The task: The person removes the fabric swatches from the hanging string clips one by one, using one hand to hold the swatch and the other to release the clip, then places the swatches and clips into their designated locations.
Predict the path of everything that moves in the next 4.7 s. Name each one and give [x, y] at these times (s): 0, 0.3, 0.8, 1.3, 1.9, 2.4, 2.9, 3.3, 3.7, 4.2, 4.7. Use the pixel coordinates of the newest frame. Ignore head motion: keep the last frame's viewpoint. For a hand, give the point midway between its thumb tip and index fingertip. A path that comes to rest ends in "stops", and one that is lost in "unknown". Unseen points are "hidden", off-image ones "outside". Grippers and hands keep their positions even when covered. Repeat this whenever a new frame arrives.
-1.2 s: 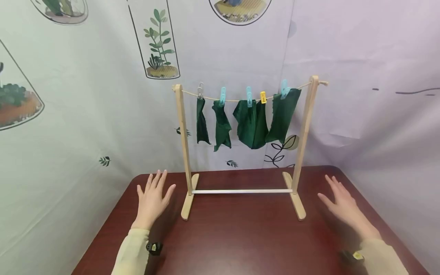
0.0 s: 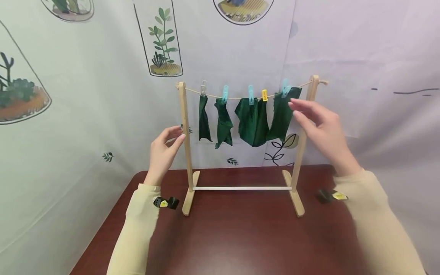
small dark green fabric swatch: [204, 119] [204, 119] [204, 119] [204, 119] [205, 120] [204, 120] [205, 120] [201, 120] [196, 128] [177, 144] [163, 165]
clear grey clothespin: [203, 89] [203, 89] [203, 89] [203, 89] [203, 89] [205, 93] [206, 90] [209, 72] [234, 78] [290, 99] [326, 135]
left hand: [178, 131] [185, 124] [196, 116] [194, 113] [196, 110] [194, 108] [194, 106] [190, 108] [184, 116] [165, 132] [150, 154]
right hand: [291, 107] [260, 94] [221, 81] [200, 81] [196, 82] [200, 83] [201, 80] [205, 65] [233, 65] [293, 86] [329, 126]

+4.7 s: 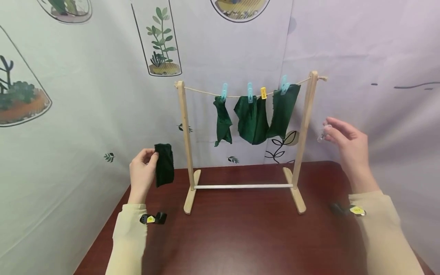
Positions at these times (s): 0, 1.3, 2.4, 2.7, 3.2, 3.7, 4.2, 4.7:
small dark green fabric swatch: [164, 163] [164, 199] [167, 201] [167, 203] [172, 207] stops
clear grey clothespin: [323, 132] [334, 199] [330, 204] [331, 205] [329, 202] [329, 202] [329, 202] hidden
left hand: [151, 153] [156, 191] [156, 196] [158, 197] [160, 178] [184, 145] [201, 129] [212, 125]
right hand: [326, 123] [335, 191] [326, 196] [328, 196] [328, 174] [317, 128] [285, 106] [255, 94]

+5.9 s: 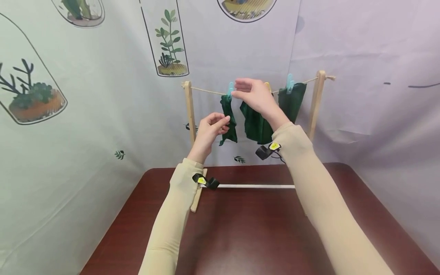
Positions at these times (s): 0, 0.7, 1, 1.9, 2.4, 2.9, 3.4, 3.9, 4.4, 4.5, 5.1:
crumpled dark green fabric swatch: [230, 119] [225, 121] [223, 122] [219, 130] [215, 132] [214, 140] [214, 145] [207, 150] [182, 154] [177, 155] [142, 178]
light blue clothespin: [230, 90] [230, 94] [229, 95] [228, 99] [227, 93] [229, 83] [234, 87] [261, 99] [292, 117] [297, 120] [344, 143]
left hand: [225, 118] [206, 113] [201, 111] [201, 112] [201, 114] [204, 117] [202, 120] [193, 125] [163, 130] [158, 132] [121, 154]
right hand: [231, 84] [226, 86] [225, 87] [223, 90] [224, 84] [226, 75] [235, 76] [262, 85] [293, 106] [299, 108] [347, 134]

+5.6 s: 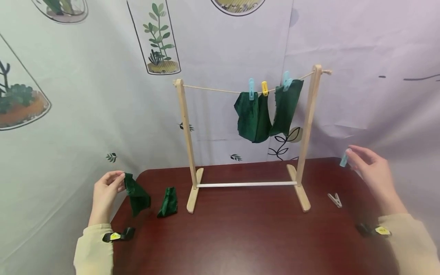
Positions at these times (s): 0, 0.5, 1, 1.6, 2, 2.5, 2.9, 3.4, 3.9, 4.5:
crumpled dark green fabric swatch: [137, 195] [148, 199] [151, 200] [152, 200] [151, 197] [154, 196] [154, 197] [154, 197] [151, 199] [151, 199]
light blue clothespin: [344, 159] [347, 177] [353, 194] [353, 196] [353, 196] [353, 196] stops
left hand: [118, 174] [129, 183] [137, 189] [139, 189] [136, 185] [141, 181] [142, 189] [145, 182] [150, 161] [154, 123]
right hand: [349, 151] [350, 170] [354, 186] [354, 192] [353, 192] [353, 193] [352, 193] [352, 192] [350, 173] [341, 121]

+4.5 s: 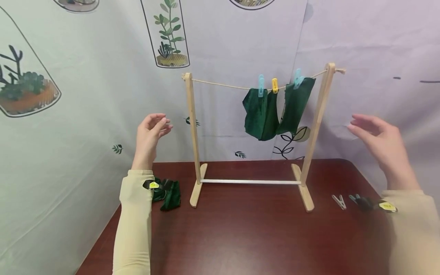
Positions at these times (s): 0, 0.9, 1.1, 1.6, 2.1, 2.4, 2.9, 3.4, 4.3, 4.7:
wide dark green fabric swatch: [255, 114] [255, 114] [255, 114] [255, 114] [254, 115] [254, 114] [252, 114] [249, 113] [231, 124] [219, 124]
light blue clothespin: [261, 86] [261, 86] [261, 86] [261, 86] [261, 87] [261, 87] [260, 87] [264, 74] [281, 68] [284, 73]
left hand: [162, 117] [231, 116] [241, 113] [247, 109] [242, 108] [242, 107] [242, 105] [237, 106] [227, 109] [214, 108]
right hand: [352, 122] [286, 72] [273, 68] [262, 70] [258, 75] [257, 77] [258, 77] [263, 61] [284, 58] [288, 61]

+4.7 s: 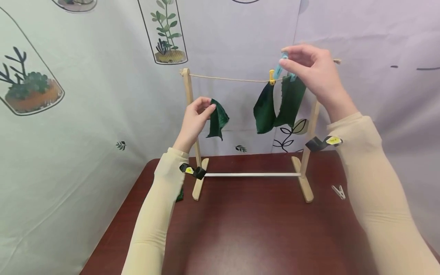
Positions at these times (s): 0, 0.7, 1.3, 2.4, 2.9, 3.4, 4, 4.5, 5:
wide dark green fabric swatch: [218, 119] [187, 124] [145, 142] [146, 187] [147, 204] [154, 207] [155, 210] stops
light blue clothespin: [280, 66] [306, 82] [347, 98] [357, 174] [356, 191] [358, 202] [358, 204] stops
left hand: [212, 103] [177, 110] [133, 130] [131, 179] [136, 192] [148, 196] [151, 199] stops
right hand: [282, 54] [309, 70] [351, 89] [360, 169] [355, 186] [359, 193] [352, 195] [351, 197] [353, 199]

